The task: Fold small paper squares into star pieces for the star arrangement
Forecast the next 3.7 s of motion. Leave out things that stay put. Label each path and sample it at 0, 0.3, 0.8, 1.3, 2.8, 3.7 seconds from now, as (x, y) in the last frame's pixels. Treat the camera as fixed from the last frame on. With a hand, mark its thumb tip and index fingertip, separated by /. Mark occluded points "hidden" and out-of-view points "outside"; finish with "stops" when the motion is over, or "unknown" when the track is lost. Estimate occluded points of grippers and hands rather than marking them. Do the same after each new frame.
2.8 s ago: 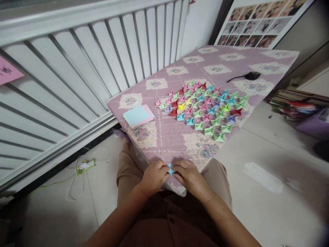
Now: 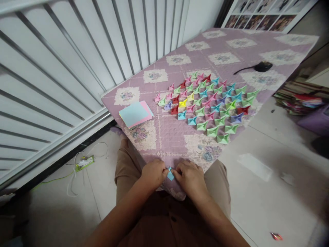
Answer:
small folded blue paper: (170, 174) (169, 173) (170, 175) (170, 175) (169, 174) (171, 167)
left hand: (166, 169)/(163, 171) (167, 170)/(163, 168) (167, 171)/(163, 169) (166, 172)/(163, 169) (168, 178)/(166, 174) (168, 167)/(167, 168)
right hand: (174, 169)/(178, 173) (174, 167)/(180, 173) (172, 168)/(179, 170) (172, 165)/(177, 156) (172, 179)/(168, 170) (176, 166)/(172, 166)

